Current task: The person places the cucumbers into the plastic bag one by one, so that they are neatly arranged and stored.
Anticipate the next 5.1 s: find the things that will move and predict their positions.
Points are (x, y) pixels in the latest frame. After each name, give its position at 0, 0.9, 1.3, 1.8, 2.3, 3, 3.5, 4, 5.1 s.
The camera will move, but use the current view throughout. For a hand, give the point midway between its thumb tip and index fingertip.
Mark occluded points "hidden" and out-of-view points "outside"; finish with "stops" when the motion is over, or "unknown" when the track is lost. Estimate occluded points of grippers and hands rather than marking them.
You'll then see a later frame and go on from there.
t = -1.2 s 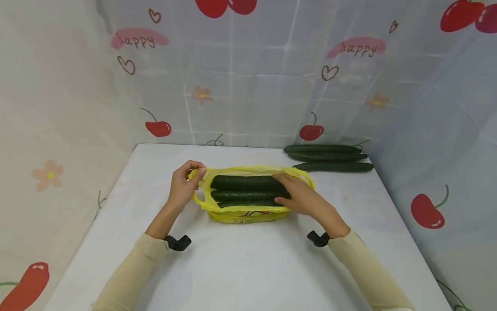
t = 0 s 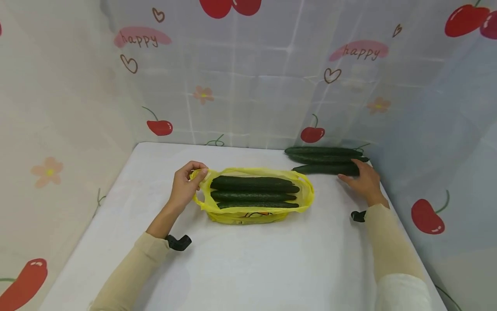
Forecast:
dark green cucumber: (332, 169) (339, 176) (338, 177) (337, 171) (338, 170) (328, 170) (308, 173) (283, 183) (258, 192)
right hand: (348, 167) (345, 176) (347, 177) (352, 176) (353, 175) (343, 176) (327, 178) (305, 185) (267, 194)

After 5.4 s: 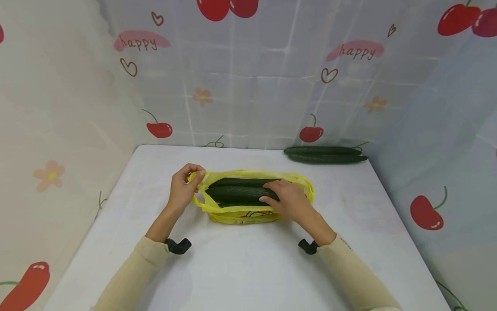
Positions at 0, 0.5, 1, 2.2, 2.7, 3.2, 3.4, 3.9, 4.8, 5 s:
dark green cucumber: (328, 158) (328, 158) (328, 158) (328, 158) (329, 159) (332, 163) (334, 167) (335, 168) (336, 172) (337, 172)
right hand: (264, 195) (266, 192) (266, 193) (337, 160) (335, 160) (336, 164) (335, 167) (335, 169) stops

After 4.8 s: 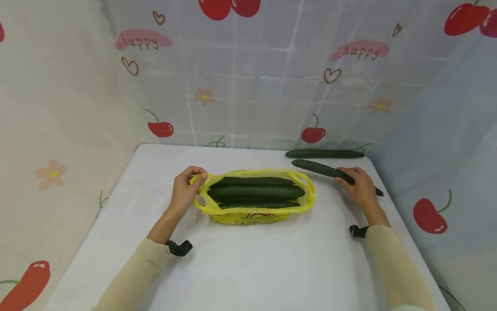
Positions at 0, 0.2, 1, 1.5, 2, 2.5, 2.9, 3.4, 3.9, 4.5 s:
dark green cucumber: (339, 174) (339, 174) (312, 180) (287, 191) (266, 198) (259, 200) stops
right hand: (340, 174) (338, 173) (314, 183) (286, 193) (265, 199) (259, 200) (260, 200) (274, 195) (287, 200) (305, 191)

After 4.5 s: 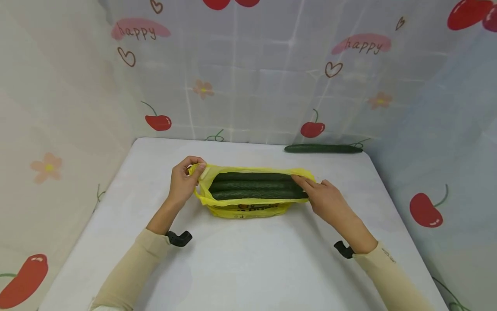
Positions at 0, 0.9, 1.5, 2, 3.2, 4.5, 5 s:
dark green cucumber: (324, 149) (324, 149) (324, 149) (324, 149) (324, 149) (337, 167) (327, 174)
right hand: (305, 187) (313, 199) (307, 187) (313, 171) (331, 153) (340, 168) (331, 178)

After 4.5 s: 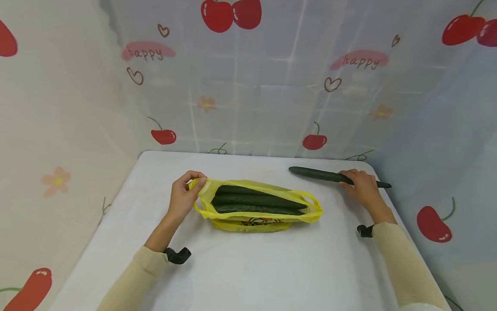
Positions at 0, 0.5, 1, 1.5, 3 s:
dark green cucumber: (339, 178) (328, 185) (296, 198) (271, 204) (260, 203)
right hand: (342, 178) (332, 189) (304, 202) (275, 208) (292, 203)

